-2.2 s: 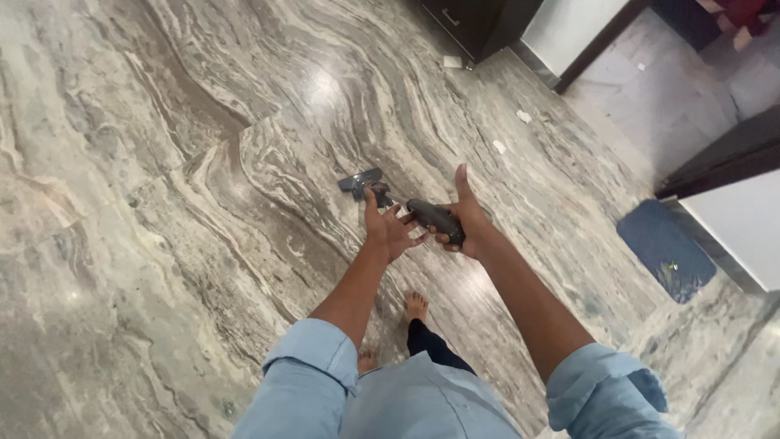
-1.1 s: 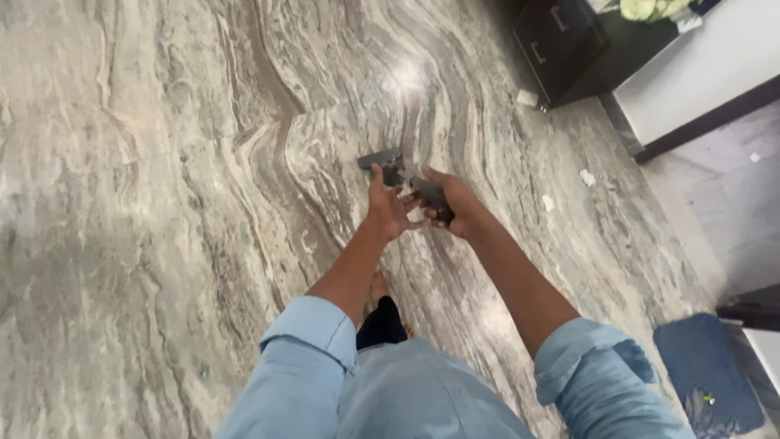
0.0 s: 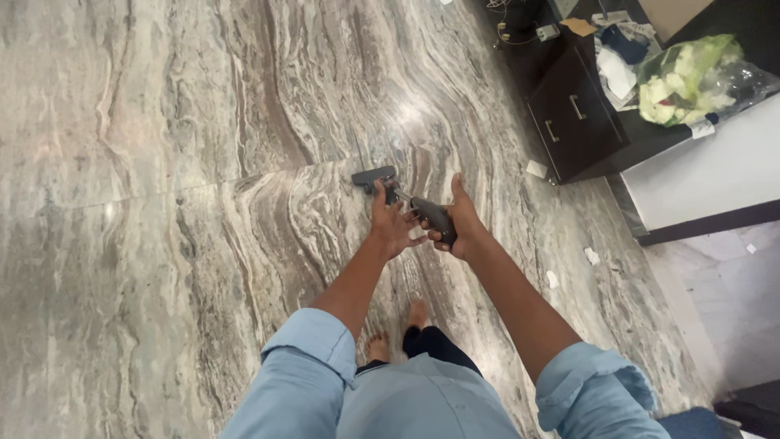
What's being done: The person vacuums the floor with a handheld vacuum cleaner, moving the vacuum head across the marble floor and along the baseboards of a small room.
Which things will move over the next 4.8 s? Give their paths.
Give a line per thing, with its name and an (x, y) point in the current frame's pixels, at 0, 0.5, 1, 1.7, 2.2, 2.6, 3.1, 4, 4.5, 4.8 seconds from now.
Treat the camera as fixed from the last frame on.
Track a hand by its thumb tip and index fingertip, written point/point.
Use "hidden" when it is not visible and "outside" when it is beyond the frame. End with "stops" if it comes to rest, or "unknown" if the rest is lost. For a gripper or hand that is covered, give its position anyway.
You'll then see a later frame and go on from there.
dark gray stick vacuum cleaner: (416, 205) (414, 148) (413, 93) (377, 45) (350, 7) outside outside outside outside outside
left hand: (374, 182)/(402, 202) (371, 135)/(400, 158) (369, 85)/(398, 109) (342, 27)/(363, 63) outside/(338, 28) outside outside outside outside outside
right hand: (462, 172)/(419, 213) (454, 117)/(420, 156) (437, 69)/(414, 103) (387, 24)/(380, 41) outside/(352, 3) outside outside outside outside outside

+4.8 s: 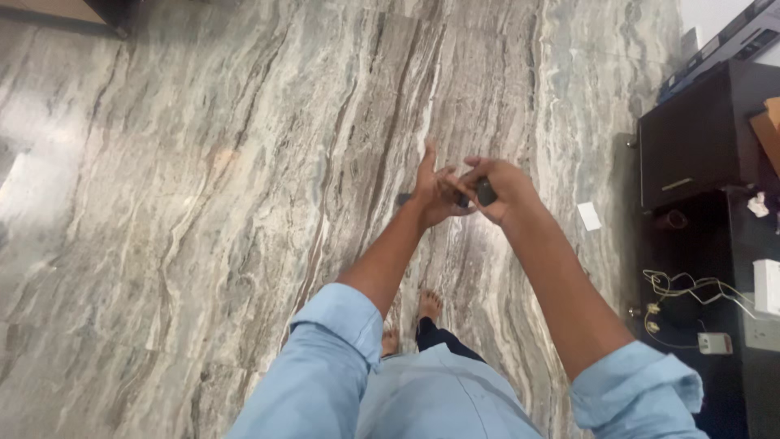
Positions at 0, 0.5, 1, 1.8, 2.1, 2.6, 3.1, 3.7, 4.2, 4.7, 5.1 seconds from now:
dark gray stick vacuum cleaner: (475, 189) (465, 183) (481, 136) (489, 125) (483, 104) (463, 75) (467, 74) (492, 31) (490, 3) outside outside
left hand: (424, 142)/(454, 169) (442, 141)/(462, 174) (450, 99)/(463, 137) (460, 91)/(483, 122) (457, 62)/(475, 94) (453, 32)/(472, 64) (468, 43)/(470, 72) (498, 5)/(495, 25) outside/(491, 10) outside outside
right hand: (470, 174)/(468, 161) (470, 192)/(471, 173) (496, 115)/(488, 126) (514, 118)/(494, 125) (497, 90)/(486, 96) (484, 45)/(461, 60) (471, 63)/(466, 68) (496, 16)/(490, 19) outside outside outside

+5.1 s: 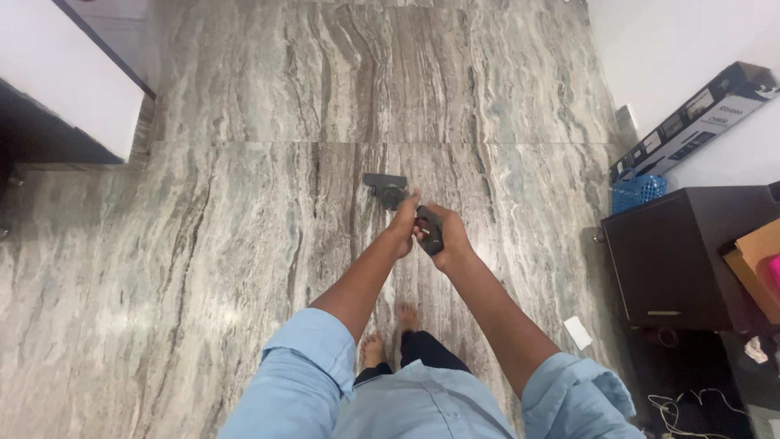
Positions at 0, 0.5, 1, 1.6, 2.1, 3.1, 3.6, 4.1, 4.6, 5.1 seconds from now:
dark gray stick vacuum cleaner: (422, 213) (431, 167) (442, 132) (443, 87) (442, 50) (417, 2) (424, 26) (441, 3) (442, 9) outside
left hand: (415, 190)/(428, 210) (425, 141)/(441, 166) (435, 110)/(446, 134) (432, 67)/(444, 93) (429, 31)/(443, 54) outside/(424, 8) outside/(423, 22) outside/(446, 1) outside/(448, 0) outside
right hand: (431, 204)/(421, 211) (449, 143)/(431, 158) (449, 122)/(448, 125) (458, 61)/(446, 76) (463, 27)/(451, 39) outside (426, 4)/(422, 10) outside (440, 10)/(440, 11) outside

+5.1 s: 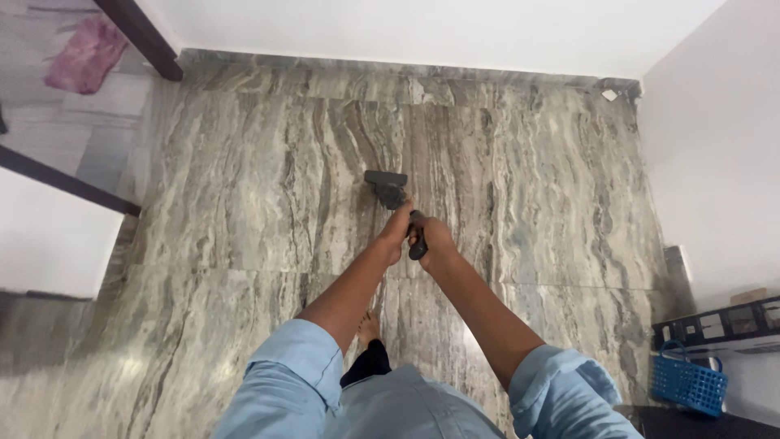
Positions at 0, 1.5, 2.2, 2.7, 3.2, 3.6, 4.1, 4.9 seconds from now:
dark gray stick vacuum cleaner: (414, 218) (380, 100) (386, 29) outside outside outside outside outside
left hand: (409, 200)/(418, 221) (388, 86)/(388, 105) outside/(395, 34) outside/(417, 1) outside outside outside outside
right hand: (417, 220)/(413, 221) (385, 83)/(375, 91) (396, 12)/(392, 19) outside outside outside outside outside

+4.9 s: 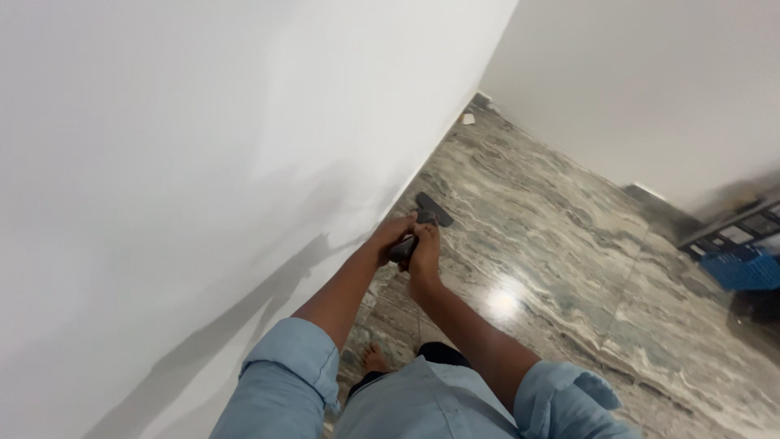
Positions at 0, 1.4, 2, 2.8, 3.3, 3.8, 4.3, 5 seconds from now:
dark gray stick vacuum cleaner: (412, 239) (500, 116) (526, 74) (613, 53) (651, 43) (656, 20) (696, 51) (759, 74)
left hand: (414, 211)/(422, 229) (506, 98)/(505, 119) (527, 76)/(527, 91) (633, 42)/(617, 66) (667, 52)/(644, 67) (676, 42)/(656, 55) (711, 63)/(692, 70) (777, 77)/(753, 81)
right hand: (421, 229)/(415, 232) (514, 103)/(508, 108) (555, 48)/(544, 55) (639, 39)/(628, 40) (679, 32)/(668, 28) outside (717, 40)/(708, 36) (767, 77)/(762, 75)

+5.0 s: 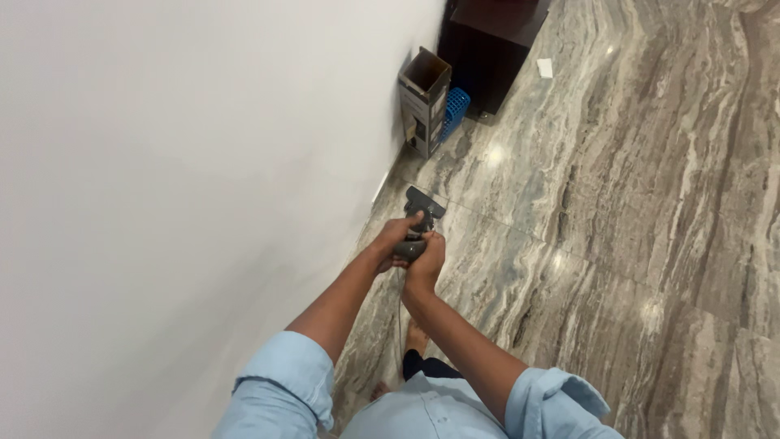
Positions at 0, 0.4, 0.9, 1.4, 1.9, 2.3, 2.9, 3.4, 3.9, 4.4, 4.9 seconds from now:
dark gray stick vacuum cleaner: (417, 233) (431, 207) (450, 171) (459, 118) (506, 96) (550, 81) (584, 69) (609, 52) (634, 27) outside outside
left hand: (419, 213)/(419, 234) (421, 200)/(416, 204) (436, 174)/(439, 170) (463, 93)/(462, 114) (515, 70)/(514, 95) (569, 61)/(558, 85) (596, 52)/(584, 72) (625, 29)/(608, 49) (645, 16)/(627, 38) outside/(674, 14) outside
right hand: (433, 235)/(422, 234) (450, 206)/(439, 207) (469, 166)/(459, 166) (473, 114)/(468, 114) (524, 96)/(515, 99) (567, 77)/(559, 79) (589, 68)/(597, 70) (608, 64)/(610, 67) (644, 34)/(634, 38) (676, 11)/(666, 16) outside/(685, 2)

